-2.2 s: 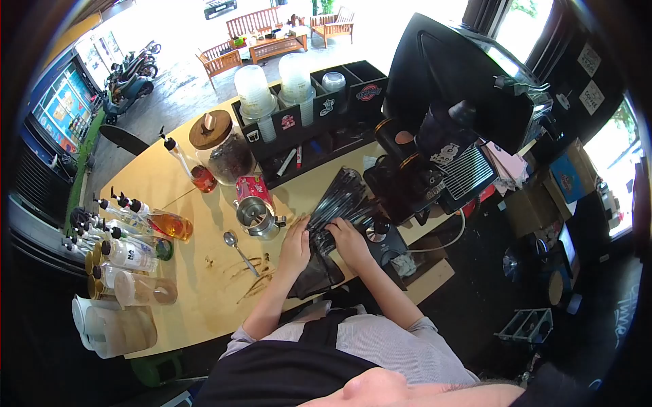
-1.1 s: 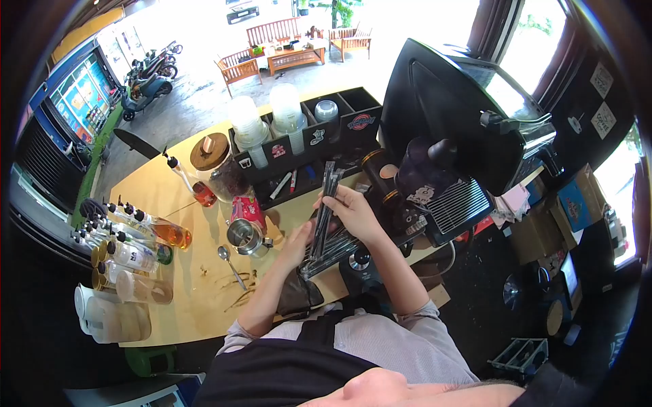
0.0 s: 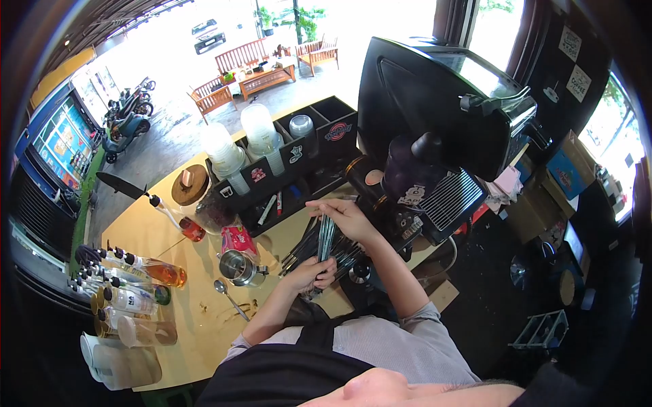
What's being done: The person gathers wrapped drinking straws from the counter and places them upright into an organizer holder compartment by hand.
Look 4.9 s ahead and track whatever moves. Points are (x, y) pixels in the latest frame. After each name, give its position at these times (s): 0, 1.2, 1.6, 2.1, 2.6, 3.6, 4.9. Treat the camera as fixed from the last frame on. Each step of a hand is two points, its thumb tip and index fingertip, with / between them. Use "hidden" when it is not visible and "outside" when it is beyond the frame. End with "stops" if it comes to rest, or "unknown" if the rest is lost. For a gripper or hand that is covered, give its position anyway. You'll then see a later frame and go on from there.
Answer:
bundle of wrapped black straws: (325, 247) (355, 90) (338, 104) (329, 105) (324, 109) stops
left hand: (330, 257)/(327, 269) (287, 148)/(296, 138) (293, 169)/(300, 157) (293, 175)/(301, 165) (286, 228)/(293, 218) (278, 261)/(286, 251) (312, 257)/(331, 269)
right hand: (320, 207)/(309, 202) (347, 91)/(348, 92) (332, 106)/(340, 111) (323, 115)/(344, 97) (312, 243)/(302, 233) (313, 264)/(310, 260) (316, 235)/(311, 233)

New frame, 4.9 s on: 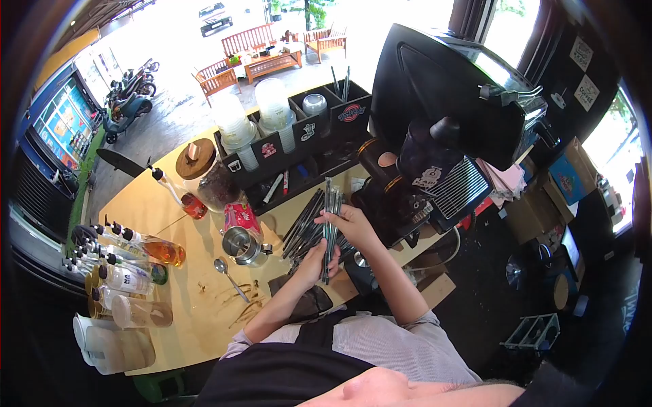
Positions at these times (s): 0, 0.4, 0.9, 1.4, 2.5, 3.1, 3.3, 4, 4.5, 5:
bundle of wrapped black straws: (330, 229) (337, 240) (322, 209) (333, 152) (347, 85) hidden hidden hidden hidden hidden
left hand: (321, 237)/(338, 250) (328, 246)/(339, 264) (312, 217)/(329, 232) (316, 161)/(334, 180) (301, 128)/(314, 126) (299, 147)/(311, 137) (293, 190)/(306, 182) (288, 246)/(296, 240) (284, 248)/(293, 242) (283, 242)/(291, 232)
right hand: (326, 214)/(321, 211) (348, 183)/(334, 181) (322, 208)/(316, 205) (323, 154)/(320, 155) (341, 94)/(350, 96) (318, 149)/(320, 122) (319, 204)/(313, 182) (326, 255)/(323, 253) (325, 250)/(321, 246) (325, 242)/(320, 235)

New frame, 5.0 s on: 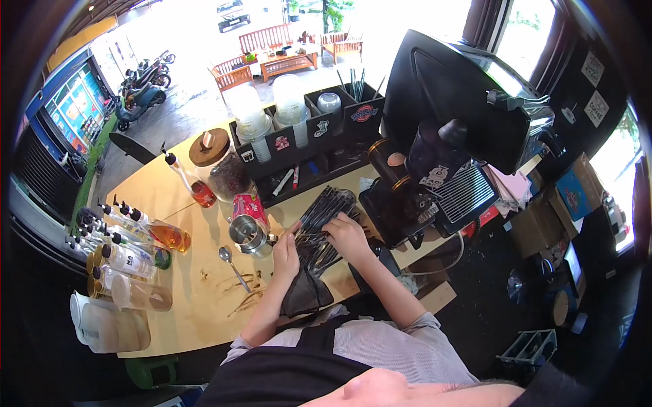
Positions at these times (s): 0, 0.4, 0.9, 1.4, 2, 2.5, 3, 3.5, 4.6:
bundle of wrapped black straws: hidden (322, 218) (335, 229) (332, 250) (331, 260) (331, 237) (337, 189) (376, 85) hidden
left hand: (290, 233)/(298, 224) (289, 226)/(297, 217) (323, 225)/(343, 232) (341, 250)/(343, 259) (337, 253)/(344, 262) (334, 250)/(345, 257) (342, 207)/(351, 219) (315, 112)/(328, 113) (307, 145)/(318, 141)
right hand: (331, 236)/(326, 229) (326, 221)/(328, 216) (330, 216)/(331, 217) (334, 208)/(327, 203) (336, 212)/(323, 214) (334, 217)/(325, 212) (332, 191)/(330, 197) (363, 86)/(364, 93) (343, 117)/(354, 98)

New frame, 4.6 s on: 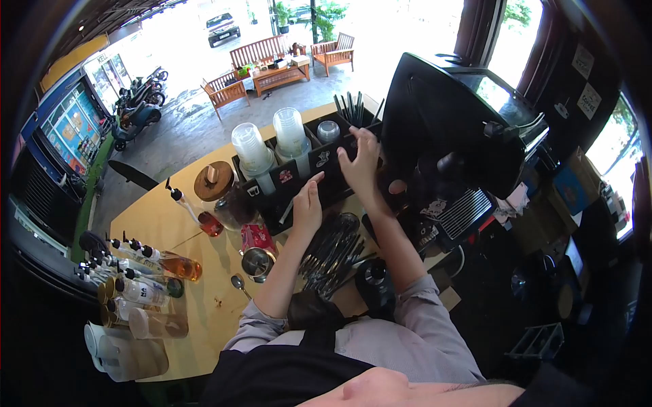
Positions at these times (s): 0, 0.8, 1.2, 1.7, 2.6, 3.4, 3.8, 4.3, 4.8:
bundle of wrapped black straws: hidden hidden hidden hidden (346, 292) (346, 287) (345, 282) (352, 280) (356, 272)
left hand: (312, 182)/(321, 176) (320, 269)/(324, 259) (314, 270)/(319, 259) (301, 269)/(312, 259) (336, 294)/(341, 308) (347, 292)/(355, 297) (350, 293)/(361, 299) (355, 289)/(366, 292) (361, 280)/(369, 284)
right hand: (344, 150)/(354, 132) (345, 280)/(334, 272) (341, 278)/(336, 274) (340, 271)/(333, 262) (363, 255)/(358, 243) (347, 266)/(337, 254) (348, 248)/(331, 245) (353, 232)/(342, 230) (355, 221)/(347, 226)

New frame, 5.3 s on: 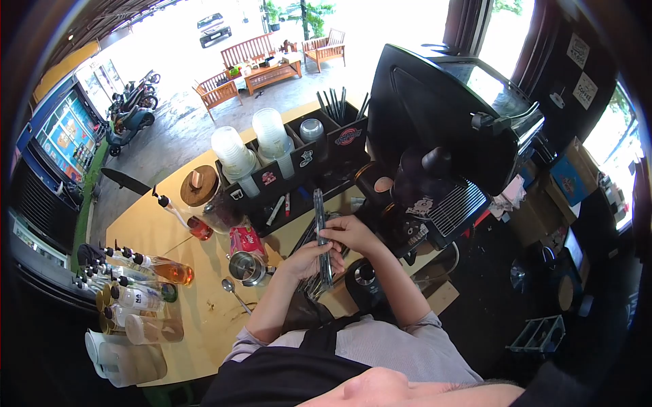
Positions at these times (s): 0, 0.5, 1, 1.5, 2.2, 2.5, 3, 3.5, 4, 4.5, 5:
bundle of wrapped black straws: (322, 237) (330, 159) (353, 103) hidden hidden hidden hidden hidden hidden hidden hidden
bundle of wrapped black straws: hidden hidden hidden hidden hidden hidden hidden hidden hidden (313, 263) (306, 285)
left hand: (327, 242)/(337, 248) (315, 168)/(335, 178) (285, 155)/(300, 144) (287, 166)/(301, 158) (303, 242)/(310, 232) (304, 271)/(307, 260) (296, 281)/(302, 269) (295, 285)/(302, 274) (291, 287)/(297, 276) (273, 290)/(281, 274) (293, 280)/(306, 271)
right hand: (321, 233)/(319, 235) (327, 158)/(329, 163) (348, 108)/(353, 112) (333, 124)/(347, 115) (323, 248)/(321, 227) (332, 285)/(316, 274) (327, 287)/(321, 282) (326, 282)/(321, 277) (325, 284)/(320, 276) (314, 268)/(309, 261) (304, 274)/(303, 269)

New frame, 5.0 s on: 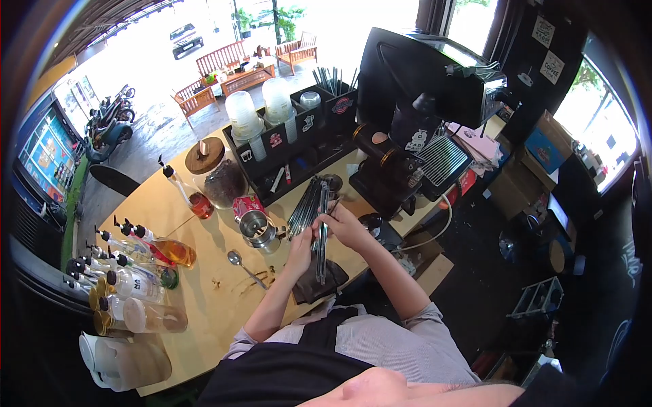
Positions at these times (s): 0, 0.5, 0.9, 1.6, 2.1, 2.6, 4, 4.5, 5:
bundle of wrapped black straws: (322, 231) (324, 237) (334, 244) (333, 248) (342, 230) (343, 210) (352, 74) (342, 78) hidden
left hand: (308, 227)/(318, 222) (315, 237)/(332, 245) (331, 249)/(338, 260) (336, 247)/(343, 252) (346, 223)/(356, 228) (344, 202)/(354, 209) (311, 99)/(321, 96) (310, 107)/(320, 104) (303, 127)/(308, 118)
right hand: (320, 216)/(318, 213) (321, 222)/(321, 216) (340, 191)/(328, 194) (337, 206)/(320, 204) (344, 200)/(332, 203) (339, 193)/(332, 198) (349, 76)/(353, 81) (336, 91)/(342, 91) (322, 120)/(331, 96)

